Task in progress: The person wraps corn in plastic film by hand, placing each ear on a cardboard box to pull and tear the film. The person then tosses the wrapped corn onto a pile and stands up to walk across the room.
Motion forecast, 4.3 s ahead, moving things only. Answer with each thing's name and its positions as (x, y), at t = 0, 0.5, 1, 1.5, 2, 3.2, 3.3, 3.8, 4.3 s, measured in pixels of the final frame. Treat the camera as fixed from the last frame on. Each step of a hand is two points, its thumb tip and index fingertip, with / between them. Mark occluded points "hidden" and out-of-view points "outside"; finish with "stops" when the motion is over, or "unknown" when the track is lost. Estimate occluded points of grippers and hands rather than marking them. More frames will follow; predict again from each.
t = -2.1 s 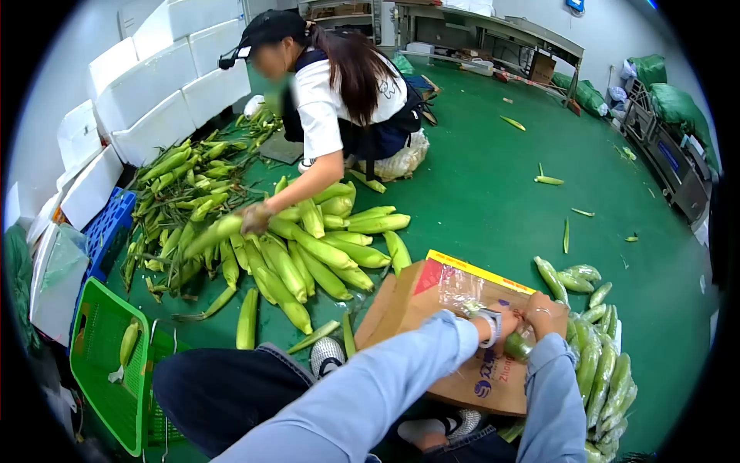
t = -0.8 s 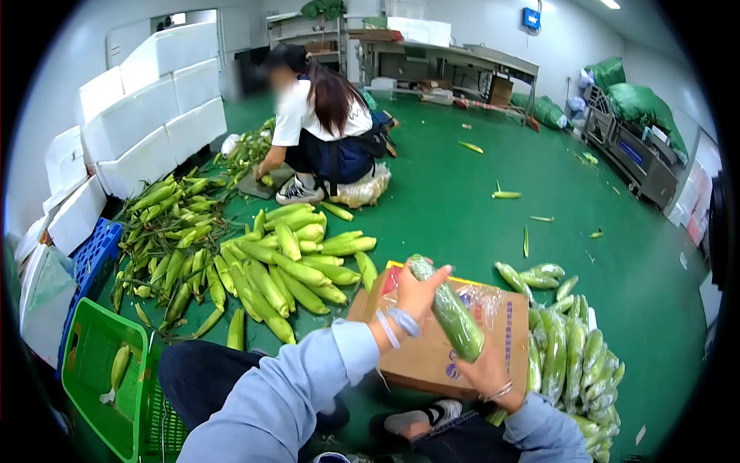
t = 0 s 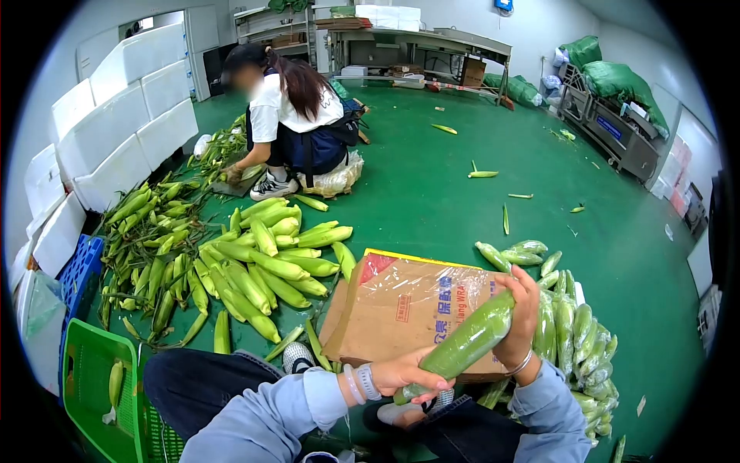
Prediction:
ear of corn in green husk: (462, 345) (483, 307) (639, 410) (571, 450) hidden hidden hidden hidden hidden
ear of corn in green husk: hidden hidden hidden hidden (409, 250) (435, 279) (436, 280) (415, 363) (416, 310)
left hand: (444, 385)/(462, 363) (452, 366)/(447, 313) (250, 290)/(239, 286) (280, 242)/(292, 249) (399, 284)/(394, 244) (396, 307)/(385, 292) (382, 300)/(374, 294) (385, 351)/(381, 358) (433, 362)/(451, 321)
right hand: (495, 302)/(510, 279) (443, 346)/(457, 317) (607, 413)/(616, 415) (553, 450)/(559, 461) (577, 387)/(581, 391) (424, 288)/(430, 264) (427, 289)/(432, 266) (408, 371)/(409, 354) (431, 271)/(440, 253)

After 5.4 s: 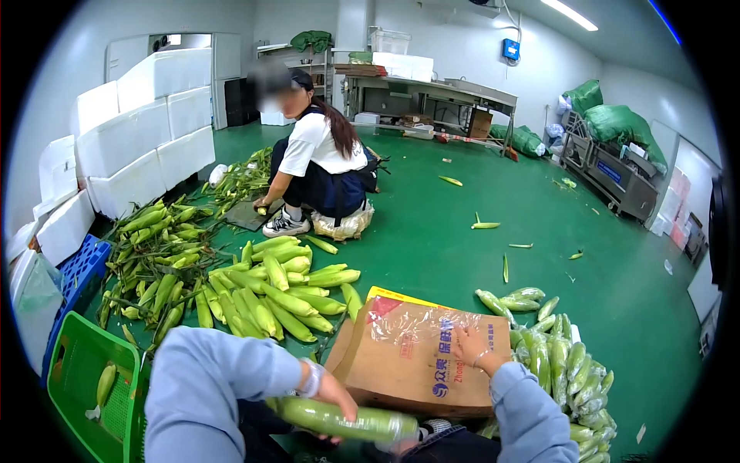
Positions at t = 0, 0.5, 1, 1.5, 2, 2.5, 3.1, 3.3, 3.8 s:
ear of corn in green husk: (342, 420) (409, 307) (397, 312) (434, 420) (457, 393) (453, 396) (466, 353) (460, 346) (499, 342)
left hand: (349, 423)/(355, 436) (404, 285)/(423, 296) (389, 265)/(368, 257) (427, 429)/(469, 425) (436, 423)/(456, 380) (439, 430)/(453, 392) (450, 410)/(453, 390) (436, 406)/(431, 357) (404, 392)/(406, 380)
right hand: (454, 348)/(460, 330) (405, 353)/(401, 336) (418, 354)/(437, 319) (492, 383)/(478, 387) (505, 343)/(484, 358) (489, 348)/(485, 354) (495, 365)/(465, 346) (429, 405)/(427, 370) (479, 379)/(483, 364)

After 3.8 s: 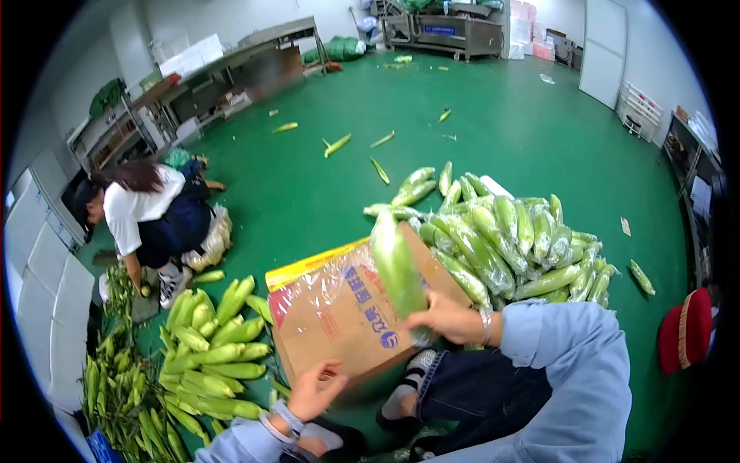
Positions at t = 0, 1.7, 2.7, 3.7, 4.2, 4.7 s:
ear of corn in green husk: hidden hidden (212, 387) (328, 267) (330, 281) (338, 289)
left hand: (346, 381)/(340, 366) (282, 438)/(271, 429) (204, 375)/(214, 380) (312, 294)/(302, 271) (329, 304)/(316, 281) (294, 340)/(293, 337)
right hand: (405, 322)/(400, 300) (429, 455)/(421, 449) (387, 413)/(387, 408) (393, 269)/(406, 266) (320, 290)/(315, 265) (334, 301)/(332, 281)

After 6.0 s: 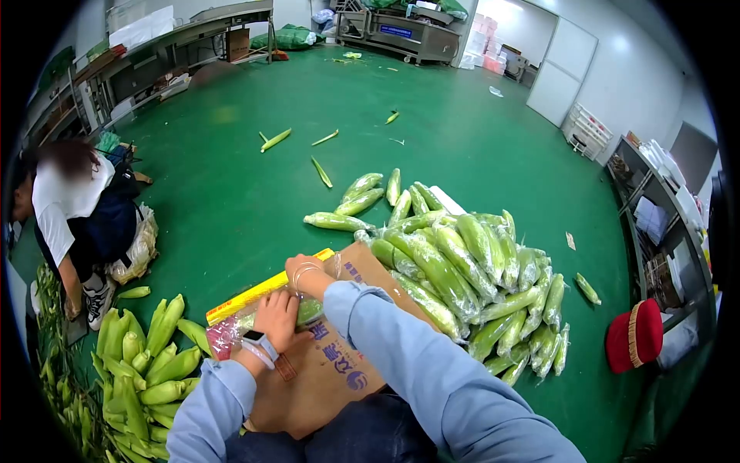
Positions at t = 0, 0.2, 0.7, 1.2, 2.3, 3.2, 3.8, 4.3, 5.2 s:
ear of corn in green husk: (289, 316) (293, 314) (257, 440) (165, 324) (560, 293) hidden hidden hidden hidden
ear of corn in green husk: hidden hidden hidden hidden hidden (245, 293) (292, 294) (273, 307) (319, 401)
left hand: (310, 335)/(298, 296) (304, 327)/(294, 301) (271, 448)/(278, 433) (183, 347)/(170, 316) (175, 403)/(166, 403) (248, 320)/(220, 295) (276, 325)/(273, 302) (237, 365)/(233, 361) (253, 424)/(262, 423)
right hand: (295, 278)/(294, 274) (295, 281)/(294, 275) (308, 297)/(307, 285) (216, 374)/(220, 344) (540, 319)/(548, 324) (332, 303)/(351, 300) (265, 309)/(267, 286) (279, 320)/(262, 295) (337, 408)/(315, 385)

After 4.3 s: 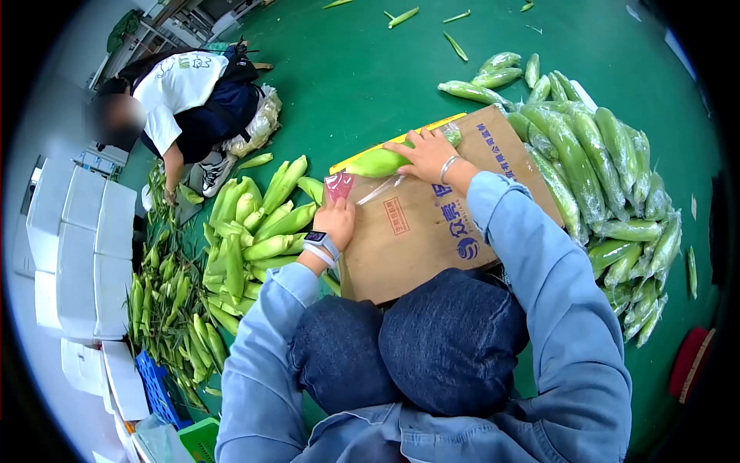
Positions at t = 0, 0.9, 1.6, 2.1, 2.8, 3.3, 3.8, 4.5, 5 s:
ear of corn in green husk: (395, 156) (421, 257) (399, 162) (364, 285) (333, 164) (363, 192) (546, 138) (673, 237) hidden
ear of corn in green husk: hidden hidden hidden hidden hidden hidden hidden (263, 189) (379, 124)
left hand: (349, 216)/(345, 211) (342, 265)/(353, 267) (422, 192)/(409, 146) (355, 298)/(366, 284) (310, 160)/(340, 153) (312, 172)/(308, 195) (256, 228)/(250, 229) (275, 215)/(256, 193) (365, 153)/(355, 122)
right hand: (400, 170)/(385, 144) (437, 273)/(423, 242) (418, 125)/(420, 120) (438, 153)/(434, 149) (358, 231)/(357, 223) (434, 191)/(416, 163) (532, 212)/(548, 196) (654, 253)/(671, 255) (451, 161)/(467, 166)

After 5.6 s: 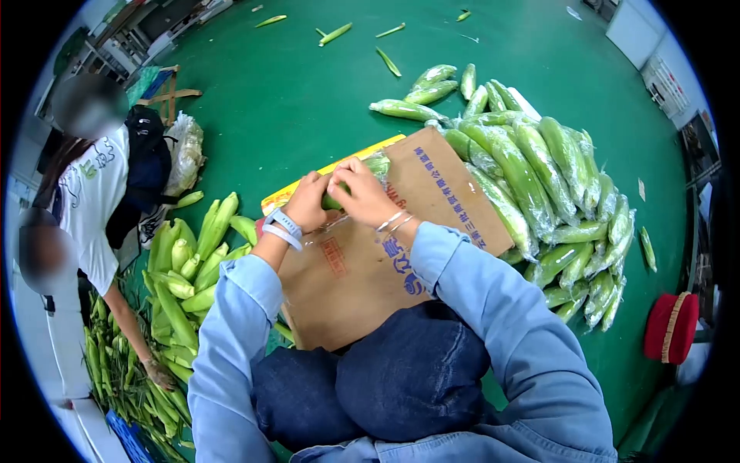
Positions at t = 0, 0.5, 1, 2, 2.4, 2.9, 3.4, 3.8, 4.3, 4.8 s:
ear of corn in green husk: (351, 185) (333, 189) (364, 313) (384, 255) (270, 348) (248, 243) (279, 258) (305, 331) (406, 281) (552, 272)
left hand: (331, 207)/(331, 176) (296, 246)/(287, 246) (335, 318)/(342, 320) (365, 283)/(364, 257) (281, 350)/(296, 337) (214, 242)/(217, 205) (240, 244)/(234, 244) (312, 345)/(328, 313) (184, 303)/(172, 306) (176, 302)/(193, 298)
right hand: (334, 188)/(335, 176) (331, 200)/(332, 174) (367, 316)/(364, 293) (358, 191)/(365, 179) (357, 217)/(359, 194) (293, 298)/(280, 280) (332, 247)/(312, 227) (346, 313)/(316, 302) (434, 311)/(433, 283) (532, 322)/(557, 298)

